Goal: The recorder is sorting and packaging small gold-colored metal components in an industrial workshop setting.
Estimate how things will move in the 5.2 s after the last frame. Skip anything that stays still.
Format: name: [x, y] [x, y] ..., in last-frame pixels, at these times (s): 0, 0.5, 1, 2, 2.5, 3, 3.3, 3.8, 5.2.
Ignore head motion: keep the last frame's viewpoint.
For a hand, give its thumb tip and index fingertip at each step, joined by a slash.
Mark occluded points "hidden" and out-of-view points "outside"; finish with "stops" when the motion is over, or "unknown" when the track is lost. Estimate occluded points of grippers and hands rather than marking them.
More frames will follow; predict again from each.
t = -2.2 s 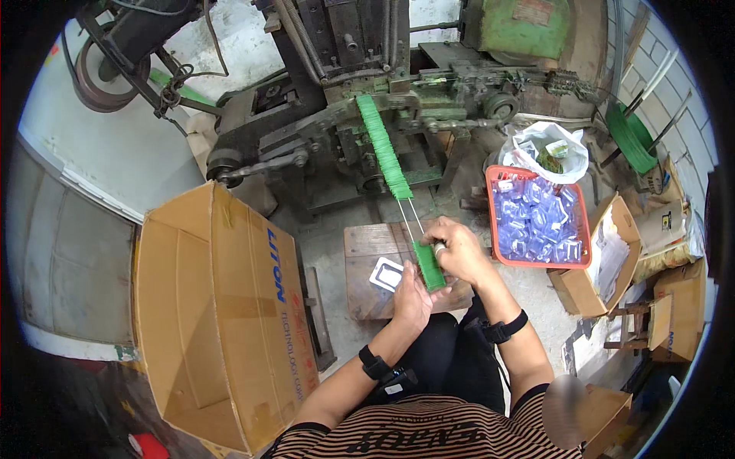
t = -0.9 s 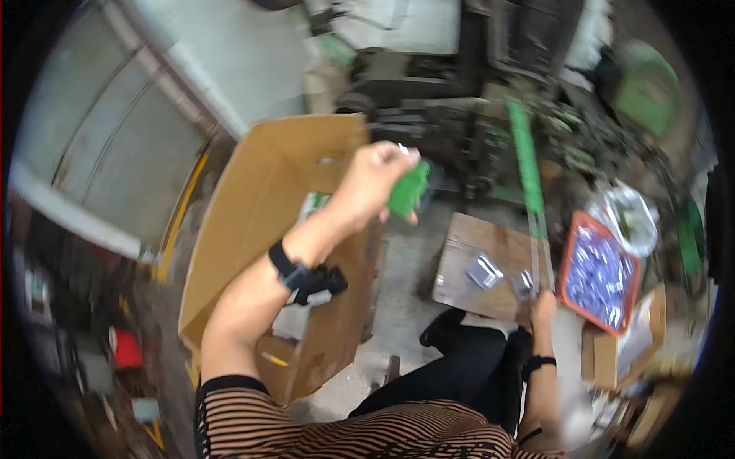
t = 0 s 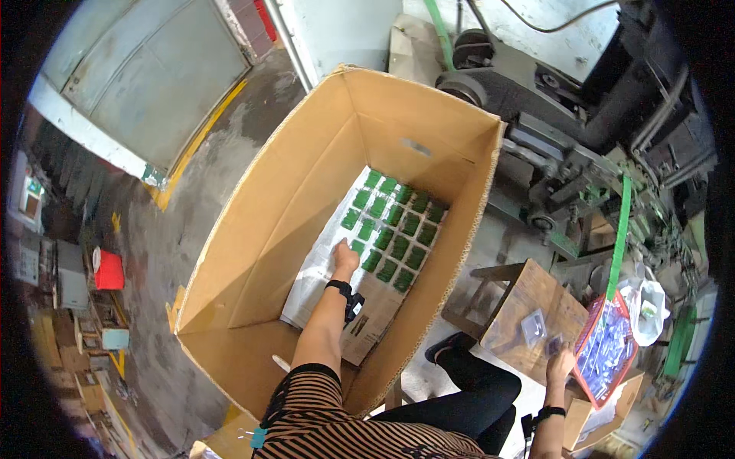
clear plastic box: hidden [615, 357] [591, 337] [584, 368] [579, 399] [502, 221] [352, 234] [339, 242] [339, 242]
bunch of green paper clips: hidden hidden [635, 303] [592, 360] [579, 399] [502, 223] [352, 234] [339, 242] [339, 242]
left hand: [356, 245]/[355, 236] [553, 144]/[554, 126] [578, 314]/[578, 312] [573, 338]/[581, 346] [580, 377]/[576, 386] [482, 180]/[468, 184] [342, 223]/[345, 224] [335, 249]/[332, 243] [568, 345]/[571, 355]
right hand: [562, 355]/[565, 349] [614, 350]/[613, 351] [617, 309]/[623, 293] [596, 341]/[596, 334] [600, 362]/[604, 354] [557, 357]/[561, 354] [566, 353]/[568, 350] [559, 352]/[565, 346] [612, 305]/[611, 286]

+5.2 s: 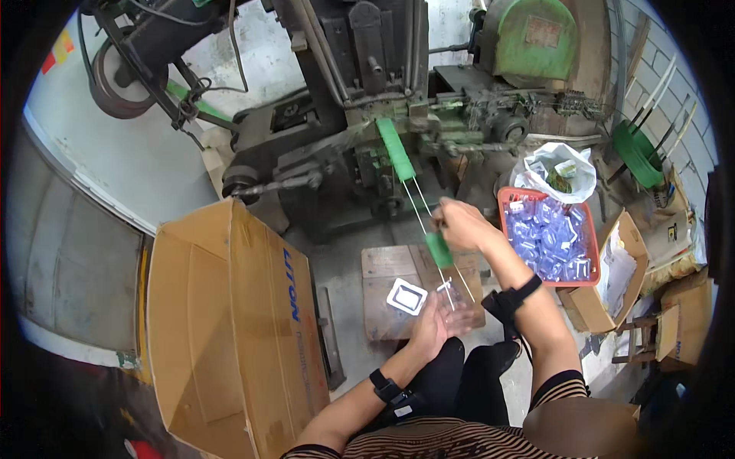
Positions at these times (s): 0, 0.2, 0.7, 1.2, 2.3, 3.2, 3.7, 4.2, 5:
clear plastic box: [452, 317] [459, 313] [455, 301] [406, 368] [311, 347] hidden hidden hidden hidden
bunch of green paper clips: [439, 249] [445, 269] [456, 301] [406, 369] [311, 347] hidden hidden hidden hidden
clear plastic box: hidden hidden hidden hidden hidden [376, 244] [454, 313] [451, 302] [299, 293]
bunch of green paper clips: hidden hidden hidden hidden hidden [403, 173] [435, 237] [450, 292] [298, 295]
left hand: [432, 291]/[456, 293] [437, 285]/[460, 285] [432, 270]/[453, 276] [417, 317]/[421, 326] [310, 342]/[310, 340] [370, 235]/[375, 226] [435, 296]/[457, 293] [429, 281]/[452, 278] [296, 261]/[308, 265]
right hand: [451, 224]/[434, 213] [455, 257]/[447, 249] [463, 284]/[453, 276] [470, 295]/[474, 293] [473, 282]/[472, 277] [424, 213]/[421, 205] [441, 218]/[433, 215] [457, 277]/[452, 271] [470, 298]/[475, 294]

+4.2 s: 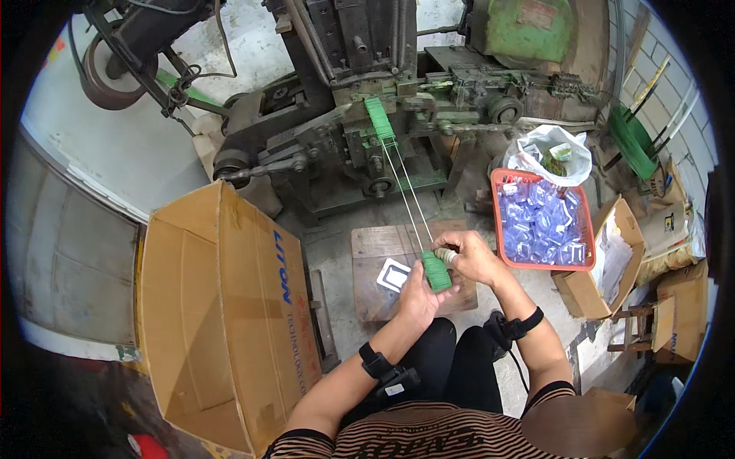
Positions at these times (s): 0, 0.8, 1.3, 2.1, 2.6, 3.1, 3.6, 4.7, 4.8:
clear plastic box: [438, 281] [279, 273] [255, 320] [299, 329] hidden hidden hidden hidden hidden
bunch of green paper clips: [435, 271] [278, 274] [254, 320] [297, 329] hidden hidden hidden hidden hidden
clear plastic box: hidden hidden hidden hidden hidden hidden [454, 217] [394, 291] [406, 299]
bunch of green paper clips: hidden hidden hidden hidden hidden hidden [334, 147] [390, 141] [400, 170]
left hand: [415, 260]/[438, 257] [274, 239]/[287, 244] [245, 319]/[245, 317] [293, 334]/[294, 339] [294, 339]/[289, 327] [298, 330]/[292, 311] [239, 170]/[242, 150] [373, 270]/[401, 274] [384, 276]/[413, 281]
right hand: [443, 256]/[437, 250] [459, 278]/[465, 275] [461, 268]/[458, 258] [462, 270]/[460, 262] [465, 263]/[461, 255] [474, 260]/[474, 260] [483, 207]/[484, 208] [411, 139]/[390, 119] [411, 152]/[397, 145]

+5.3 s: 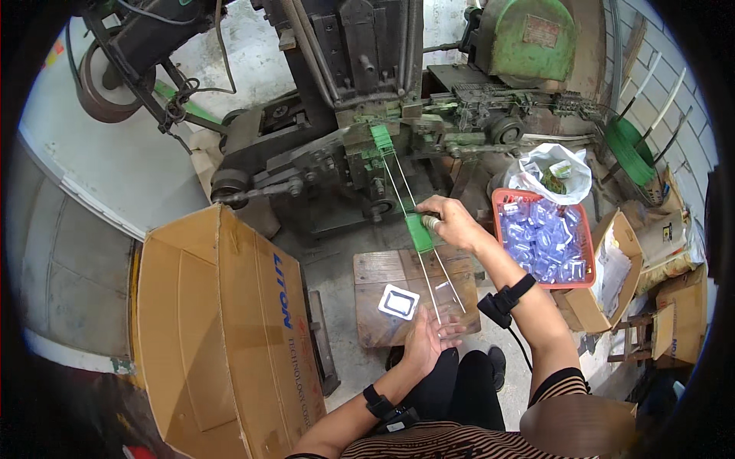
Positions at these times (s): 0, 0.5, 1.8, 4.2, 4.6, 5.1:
clear plastic box: [443, 333] [436, 337] [453, 312] [228, 378] [228, 378] hidden
bunch of green paper clips: [419, 232] [422, 245] [451, 307] [228, 378] [228, 378] hidden
left hand: [418, 306]/[449, 309] [412, 315]/[438, 318] [426, 284]/[451, 284] [319, 370]/[318, 368] [315, 373]/[312, 373] [196, 335]/[199, 339]
right hand: [427, 221]/[419, 207] [419, 184]/[389, 153] [460, 295]/[455, 287] [469, 288]/[476, 269] [511, 307]/[515, 286] [544, 386]/[547, 385]

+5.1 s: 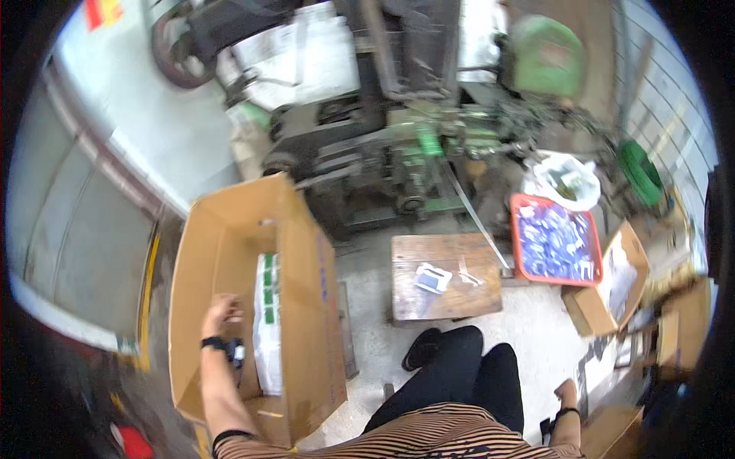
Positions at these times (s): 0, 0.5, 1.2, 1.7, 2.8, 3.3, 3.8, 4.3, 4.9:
clear plastic box: hidden hidden hidden hidden hidden hidden hidden [671, 380] [655, 397]
left hand: [223, 303]/[225, 307] [347, 181]/[349, 189] [607, 278]/[601, 286] [633, 282]/[628, 286] unknown
right hand: [545, 389]/[547, 389] [522, 406]/[522, 406] outside [585, 451]/[581, 451] [629, 413]/[625, 415] [638, 406]/[635, 409] unknown

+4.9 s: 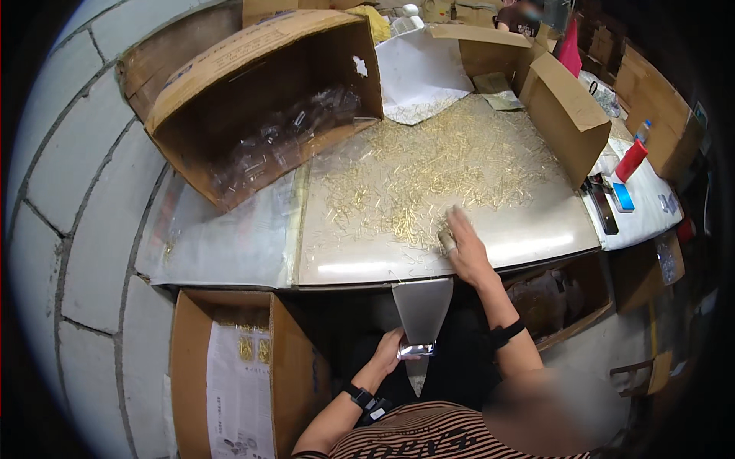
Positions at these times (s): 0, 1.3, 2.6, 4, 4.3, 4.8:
bunch of gold paper clips: [423, 227] [423, 260] [421, 354] [405, 360] stops
left hand: [404, 327]/[417, 329] [404, 328]/[421, 330] [406, 330]/[426, 335] [390, 344]/[406, 340] [396, 346]/[406, 343] [397, 345]/[405, 340]
right hand: [434, 239]/[439, 216] [434, 296]/[432, 272] [474, 342]/[461, 327] [438, 358]/[438, 345] [429, 349]/[431, 350] [430, 365]/[435, 361]

